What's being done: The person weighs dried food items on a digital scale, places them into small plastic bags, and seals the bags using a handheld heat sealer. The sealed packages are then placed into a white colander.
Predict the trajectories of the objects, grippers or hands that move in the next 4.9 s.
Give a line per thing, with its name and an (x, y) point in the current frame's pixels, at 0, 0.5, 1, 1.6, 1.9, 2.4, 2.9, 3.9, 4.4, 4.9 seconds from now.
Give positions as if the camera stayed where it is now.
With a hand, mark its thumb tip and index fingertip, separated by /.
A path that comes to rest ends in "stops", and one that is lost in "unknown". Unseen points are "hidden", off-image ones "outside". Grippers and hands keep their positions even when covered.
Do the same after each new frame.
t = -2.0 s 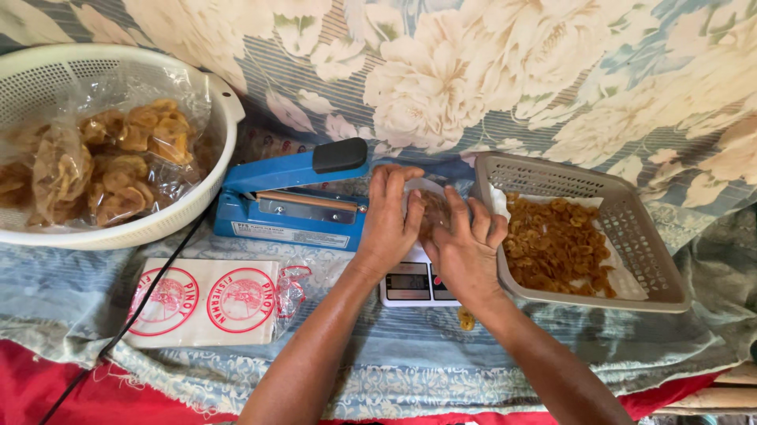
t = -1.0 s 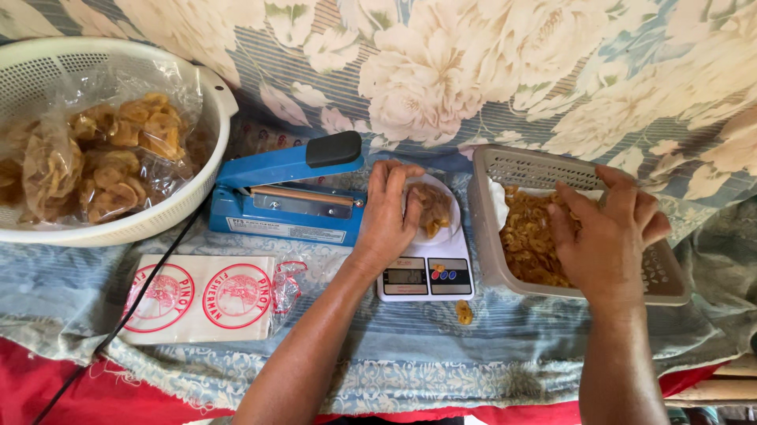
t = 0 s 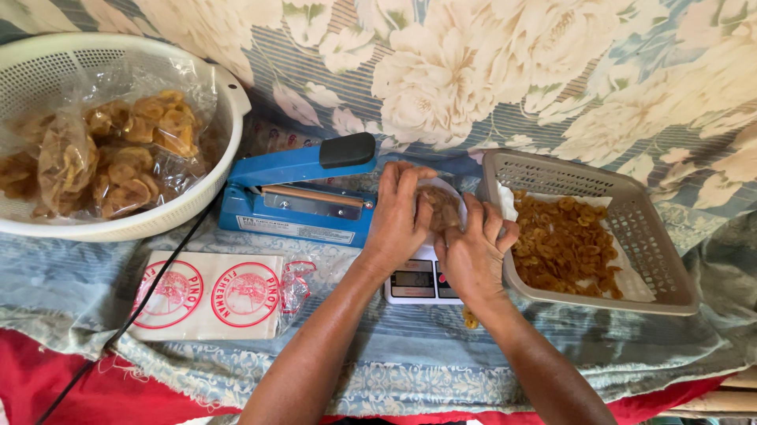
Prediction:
small clear bag of dried chips: (440, 209) (440, 210) (441, 210) (445, 211) (483, 217) (482, 215) (442, 199) (450, 204) (442, 193) (443, 196)
left hand: (423, 200)/(430, 171) (422, 203)/(431, 174) (425, 202)/(433, 172) (415, 233)/(419, 225) (457, 205)/(452, 198) (473, 199)/(446, 124) (456, 223)/(454, 195) (440, 193)/(449, 190) (414, 172)/(431, 175) (413, 171)/(423, 174)
right hand: (439, 242)/(452, 230) (471, 249)/(481, 245) (551, 237)/(556, 232) (478, 245)/(470, 237) (514, 214)/(520, 207) (512, 201)/(510, 189) (480, 189)/(493, 134) (463, 181)/(462, 166) (468, 167)/(465, 164) (470, 163)/(468, 162)

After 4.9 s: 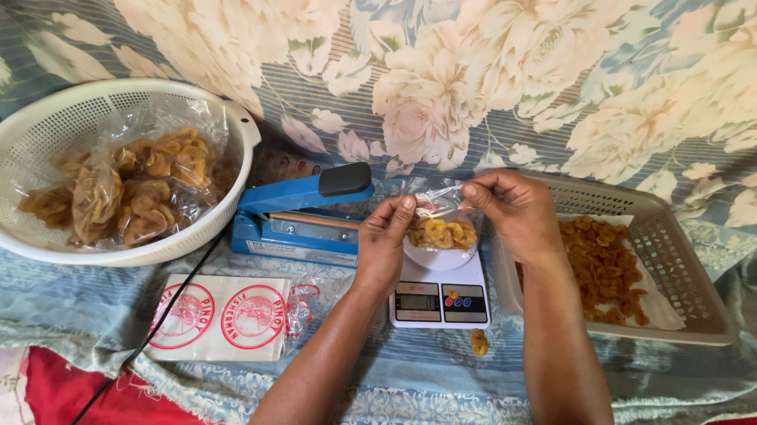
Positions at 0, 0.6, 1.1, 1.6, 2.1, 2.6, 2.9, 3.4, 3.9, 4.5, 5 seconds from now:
small clear bag of dried chips: (441, 223) (442, 229) (444, 266) (430, 260) (395, 237) (343, 214) (328, 213) (320, 216) (324, 218) (313, 230) (312, 233)
left hand: (410, 199)/(422, 201) (411, 202)/(417, 200) (432, 217)/(441, 218) (414, 229)/(411, 192) (376, 248)/(372, 229) (343, 238)/(300, 212) (334, 236)/(278, 215) (332, 237)/(273, 216) (333, 238)/(273, 220) stops
right hand: (467, 191)/(465, 189) (469, 194)/(464, 190) (468, 220)/(426, 244) (441, 222)/(414, 242) (388, 215)/(389, 204) (332, 185)/(320, 172) (317, 177)/(300, 170) (318, 156)/(312, 149) (284, 190)/(275, 170) (313, 213)/(299, 196) (318, 219)/(302, 200)

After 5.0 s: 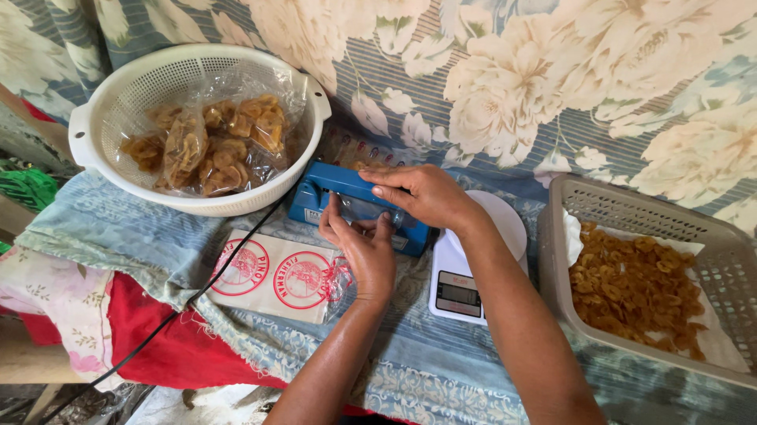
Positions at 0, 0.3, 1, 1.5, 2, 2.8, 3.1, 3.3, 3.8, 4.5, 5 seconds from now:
small clear bag of dried chips: (368, 209) (368, 210) (367, 208) (367, 207) (371, 209) (378, 197) (385, 197) (383, 197) (376, 193) (379, 195) (377, 202)
left hand: (385, 219)/(332, 193) (385, 219)/(332, 193) (386, 219)/(332, 194) (386, 219)/(336, 193) (385, 217)/(354, 197) (386, 211)/(345, 186) (387, 215)/(346, 190) (387, 213)/(347, 188) (390, 212)/(348, 185) (390, 214)/(346, 188) (390, 215)/(344, 191)
right hand: (378, 194)/(365, 174) (377, 194)/(366, 175) (378, 195)/(365, 176) (379, 194)/(366, 174) (377, 195)/(365, 175) (417, 112)/(402, 110) (405, 176)/(400, 175) (400, 161)/(395, 157) (399, 157)/(391, 147) (429, 95)/(417, 88) (384, 184)/(371, 168)

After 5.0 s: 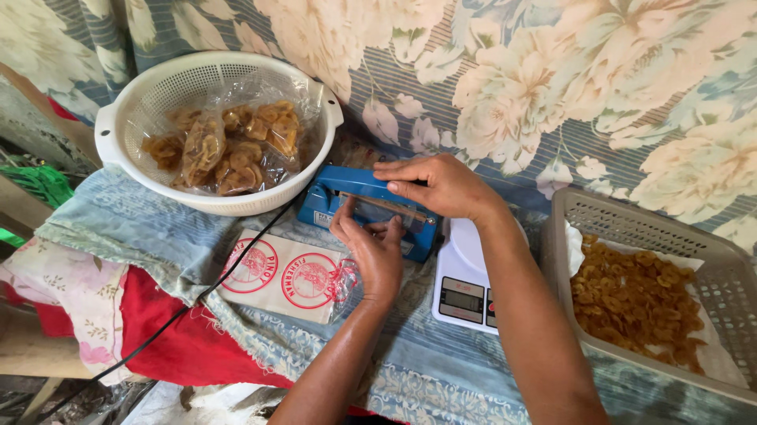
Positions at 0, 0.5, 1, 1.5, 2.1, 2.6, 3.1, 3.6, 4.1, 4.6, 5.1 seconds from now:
small clear bag of dried chips: (383, 208) (378, 213) (378, 214) (377, 214) (377, 214) (376, 214) (376, 213) (380, 211) (387, 205) (470, 212) (520, 197)
left hand: (396, 221)/(352, 196) (394, 221)/(350, 197) (396, 222)/(350, 199) (396, 223)/(350, 198) (396, 222)/(352, 198) (395, 222)/(350, 199) (395, 223)/(351, 199) (394, 222)/(352, 199) (402, 214)/(359, 194) (495, 224)/(457, 180) (524, 204)/(515, 187)
right hand: (392, 190)/(380, 174) (395, 200)/(383, 180) (396, 201)/(383, 184) (395, 202)/(382, 183) (395, 201)/(383, 184) (394, 202)/(382, 185) (395, 201)/(383, 185) (395, 194)/(384, 177) (468, 173)/(469, 146) (479, 218)/(471, 195) (547, 195)/(557, 161)

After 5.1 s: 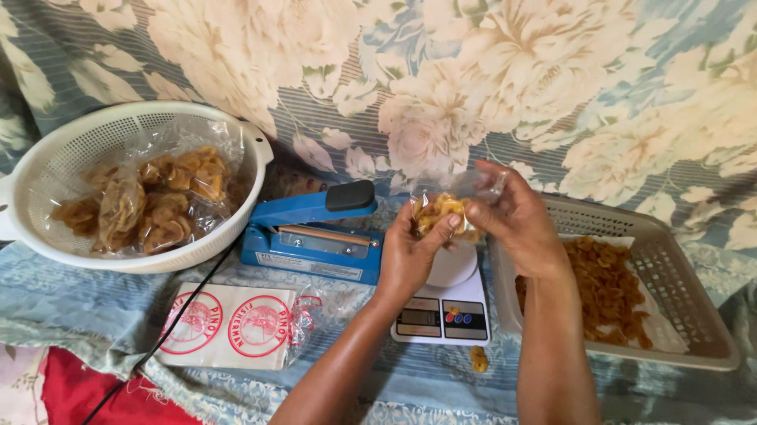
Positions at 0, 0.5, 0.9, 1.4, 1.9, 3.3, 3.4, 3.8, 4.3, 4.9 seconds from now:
small clear bag of dried chips: (447, 213) (422, 214) (440, 199) (127, 180) stops
empty small clear plastic bag: hidden hidden hidden hidden hidden hidden hidden (424, 162) (442, 218) (435, 241)
left hand: (454, 219)/(445, 202) (415, 208)/(422, 203) (409, 214)/(421, 202) (433, 236)/(432, 227) (425, 228)/(426, 218) (412, 224)/(412, 216) (413, 225)/(412, 217) (427, 222)/(413, 206) (428, 224)/(429, 222) (417, 217)/(419, 226)
right hand: (473, 207)/(478, 173) (424, 202)/(420, 202) (456, 179)/(452, 185) (240, 111)/(239, 99) (453, 203)/(443, 198) (367, 218)/(360, 213) (374, 199)/(369, 194) (430, 158)/(426, 164) (474, 182)/(446, 194) (432, 213)/(434, 220)

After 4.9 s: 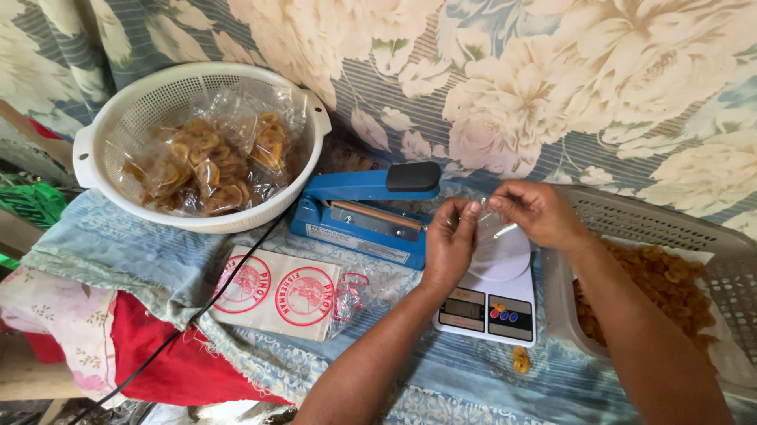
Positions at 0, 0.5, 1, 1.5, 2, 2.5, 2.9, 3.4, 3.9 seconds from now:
empty small clear plastic bag: (492, 234) (502, 235) (501, 243) (503, 237) (502, 243) (501, 257) (508, 245) (508, 250) (532, 264)
left hand: (477, 207)/(478, 216) (496, 220)/(481, 209) (516, 245)/(480, 198) (509, 240)/(476, 194) (508, 239)/(489, 204) (502, 221)/(493, 211) (510, 236)/(506, 232) (510, 244)/(505, 223) (522, 270)/(522, 262)
right hand: (492, 204)/(493, 211) (532, 182)/(508, 176) (521, 212)/(511, 210) (518, 214)/(509, 208) (514, 251)/(504, 236) (512, 270)/(514, 272) (527, 250)/(509, 245) (530, 271)/(520, 267) (629, 274)/(617, 269)

